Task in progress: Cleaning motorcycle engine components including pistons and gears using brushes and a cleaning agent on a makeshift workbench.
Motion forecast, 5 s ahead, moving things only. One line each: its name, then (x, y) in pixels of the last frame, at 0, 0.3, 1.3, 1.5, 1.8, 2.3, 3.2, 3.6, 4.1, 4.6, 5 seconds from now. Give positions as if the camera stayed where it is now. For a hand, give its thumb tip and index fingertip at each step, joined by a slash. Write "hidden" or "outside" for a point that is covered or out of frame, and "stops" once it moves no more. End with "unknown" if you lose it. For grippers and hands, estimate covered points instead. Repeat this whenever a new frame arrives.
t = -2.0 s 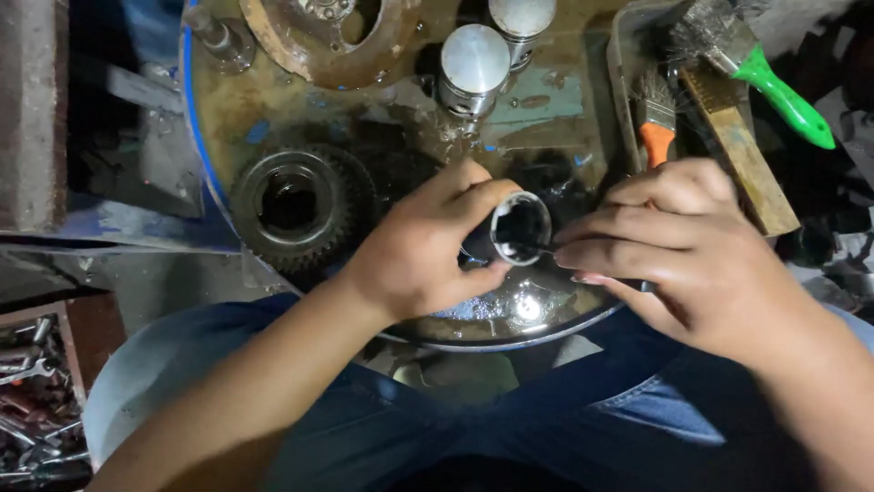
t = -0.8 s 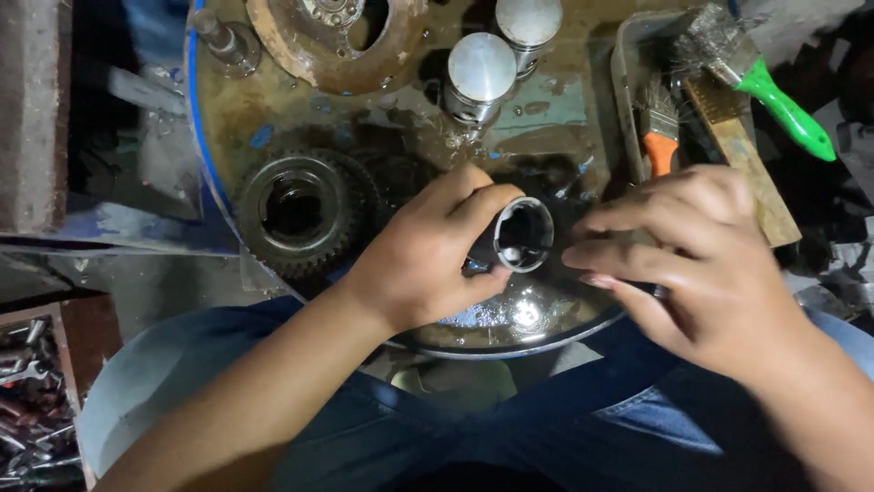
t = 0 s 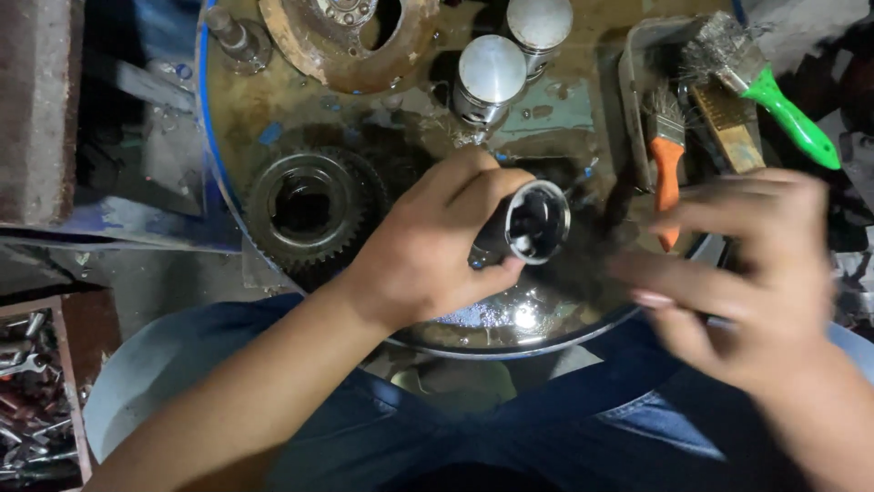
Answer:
hollow metal piston with dark sides: (527, 224) (531, 226) (521, 225) (522, 218) (522, 221) (522, 231) (529, 238) (529, 231) (527, 233) (531, 239) (519, 244)
small black wire brush: (590, 261) (587, 264) (556, 265) (595, 260) (593, 260) (580, 264) (575, 275) (601, 276) (583, 274) (568, 273) (573, 299)
left hand: (518, 256)/(526, 188) (520, 255)/(528, 194) (512, 253)/(517, 193) (511, 249)/(513, 185) (512, 254)/(513, 189) (513, 260)/(516, 199) (525, 278)/(524, 206) (524, 265)/(522, 193) (517, 266)/(520, 196) (522, 271)/(528, 202) (510, 285)/(518, 215)
right hand: (644, 294)/(623, 261) (637, 301)/(604, 263) (602, 298)/(573, 270) (653, 304)/(625, 268) (654, 300)/(620, 265) (619, 301)/(608, 269) (610, 318)/(602, 285) (654, 324)/(626, 290) (626, 322)/(610, 285) (598, 306)/(592, 278) (594, 339)/(592, 314)

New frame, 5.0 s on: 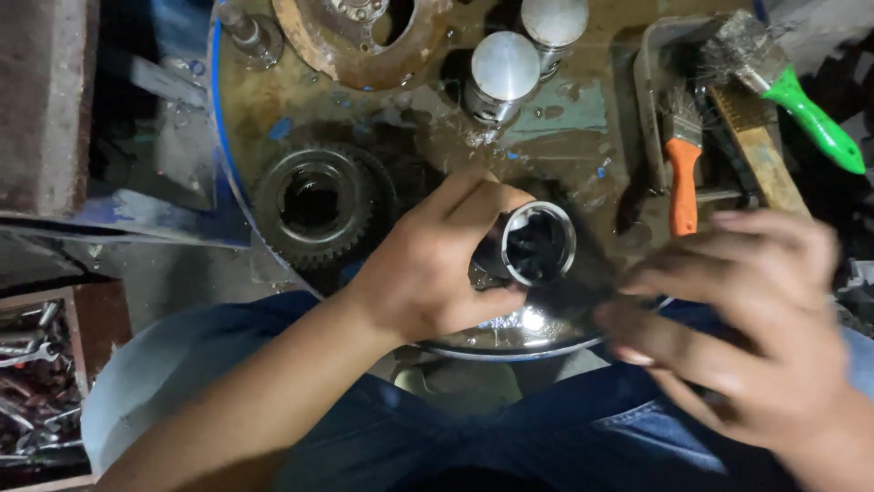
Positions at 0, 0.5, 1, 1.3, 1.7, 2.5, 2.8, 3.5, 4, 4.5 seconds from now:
hollow metal piston with dark sides: (530, 245) (529, 260) (526, 264) (525, 256) (512, 248) (510, 241) (516, 241) (514, 237) (518, 238) (522, 242)
small black wire brush: (584, 302) (577, 331) (608, 352) (627, 364) (631, 351) (521, 242) (548, 220) (589, 188) (562, 210) (578, 202)
left hand: (520, 286)/(529, 215) (521, 295)/(534, 229) (517, 299)/(528, 222) (519, 297)/(529, 216) (506, 281)/(514, 216) (508, 277)/(507, 198) (509, 276)/(513, 197) (511, 275)/(510, 192) (513, 271)/(513, 196) (522, 274)/(516, 198)
right hand: (606, 344)/(604, 318) (588, 347)/(586, 317) (637, 357)/(620, 321) (644, 364)/(622, 323) (626, 345)/(604, 312) (590, 306)/(569, 277) (593, 306)/(572, 275) (602, 333)/(596, 297) (584, 314)/(575, 294) (605, 318)/(597, 290)

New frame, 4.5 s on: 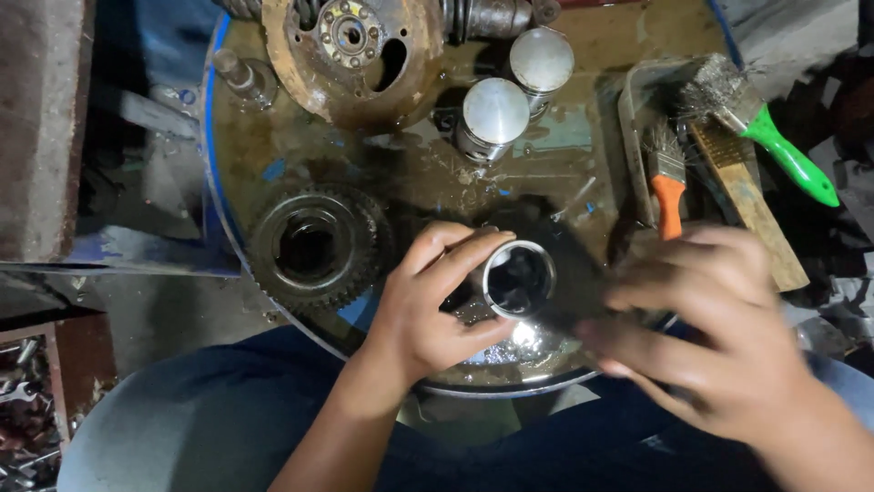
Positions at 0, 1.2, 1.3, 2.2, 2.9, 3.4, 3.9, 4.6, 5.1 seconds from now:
orange-handled paintbrush: (666, 186) (666, 186) (666, 186) (666, 186) (666, 186) (671, 185) (663, 162) (773, 137) (726, 259)
small black wire brush: (563, 318) (561, 333) (569, 338) (753, 191) (741, 191) stops
left hand: (512, 312)/(503, 238) (510, 316)/(505, 240) (507, 314)/(502, 239) (519, 296)/(498, 237) (522, 296)/(504, 238) (522, 295)/(502, 235) (521, 297)/(505, 242) (517, 302)/(506, 240) (514, 311)/(501, 244)
right hand: (594, 362)/(586, 334) (588, 350)/(570, 330) (595, 365)/(573, 337) (754, 209)/(765, 183) (652, 300)/(657, 231) (680, 235)/(674, 204) (669, 217)/(669, 175) outside/(844, 133) outside/(861, 251)

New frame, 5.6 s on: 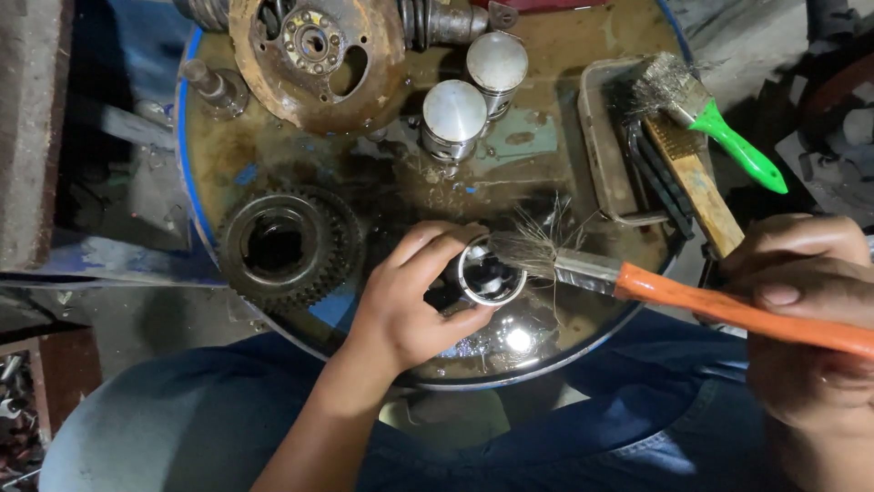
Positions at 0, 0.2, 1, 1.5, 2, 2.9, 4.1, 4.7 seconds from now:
orange-handled paintbrush: (669, 294) (670, 298) (725, 179) (636, 223) (639, 222) (699, 193) (666, 307) (666, 306)
left hand: (486, 305)/(479, 239) (485, 306)/(481, 236) (493, 299)/(477, 232) (493, 302)/(477, 230) (495, 302)/(478, 233) (496, 294)/(480, 230) (497, 303)/(493, 240) (504, 313)/(491, 244)
right hand: (865, 360)/(771, 289) (864, 379)/(776, 300) (785, 174)/(769, 165) (636, 268)/(663, 256) (646, 271)/(663, 250) (851, 158)/(785, 168) outside/(764, 312) outside/(774, 311)

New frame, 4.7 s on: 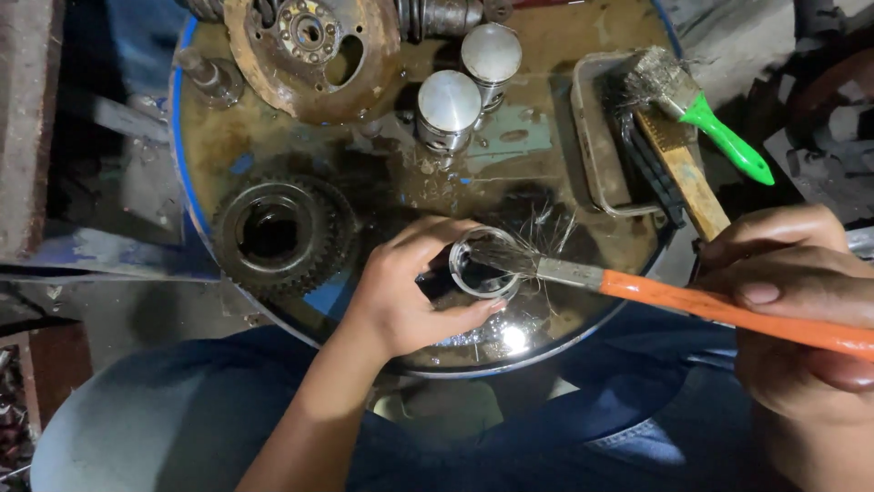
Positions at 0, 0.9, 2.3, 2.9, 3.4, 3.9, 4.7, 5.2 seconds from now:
hollow metal piston with dark sides: (477, 265) (463, 250) (462, 244) (463, 248) (473, 257) stops
orange-handled paintbrush: (655, 294) (706, 208) (626, 208) (720, 147) (699, 220) (682, 275) (673, 302) (670, 300)
left hand: (498, 303)/(486, 234) (489, 284)/(465, 221) (485, 276)/(465, 217) (485, 277)/(469, 227) (489, 285)/(474, 232) (493, 285)/(483, 233) (479, 279)/(480, 219) (494, 285)/(485, 230)
right hand: (863, 376)/(759, 296) (779, 192)/(751, 228) (630, 258)/(625, 210) (830, 147)/(776, 147) outside/(793, 199) outside/(804, 249) outside/(793, 311) outside/(788, 315)

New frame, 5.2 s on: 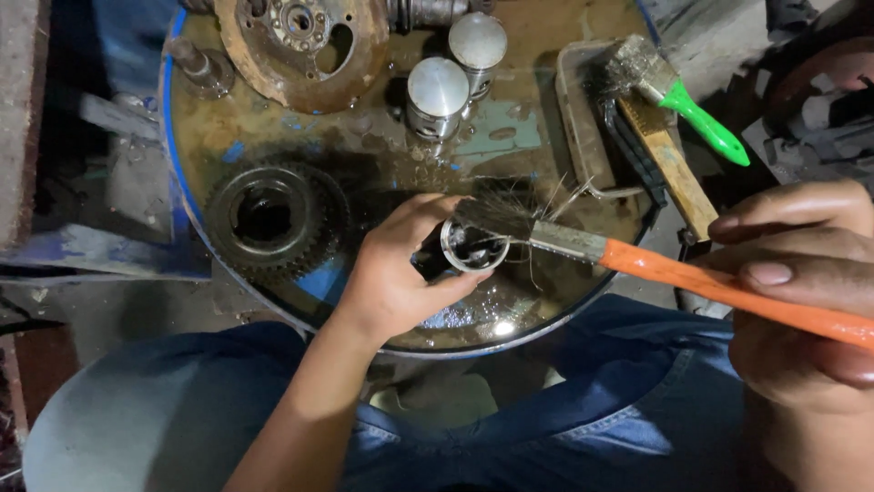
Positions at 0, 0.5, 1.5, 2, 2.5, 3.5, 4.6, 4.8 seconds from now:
hollow metal piston with dark sides: (466, 243) (465, 241) (461, 235) (453, 227) (455, 231) (456, 229) (466, 238) (468, 240)
orange-handled paintbrush: (653, 267) (657, 262) (666, 230) (629, 181) (609, 191) (682, 149) (656, 220) (657, 231)
left hand: (486, 265)/(475, 210) (485, 270)/(465, 211) (481, 265)/(462, 205) (476, 254)/(449, 193) (475, 257)/(456, 201) (476, 257)/(459, 202) (478, 257)/(467, 220) (474, 258)/(469, 209)
right hand: outside/(761, 274) outside/(770, 270) (856, 313)/(765, 222) (634, 217)/(636, 177) (609, 235)/(605, 194) (723, 151)/(699, 153) (786, 250)/(721, 209) (793, 262)/(716, 215)

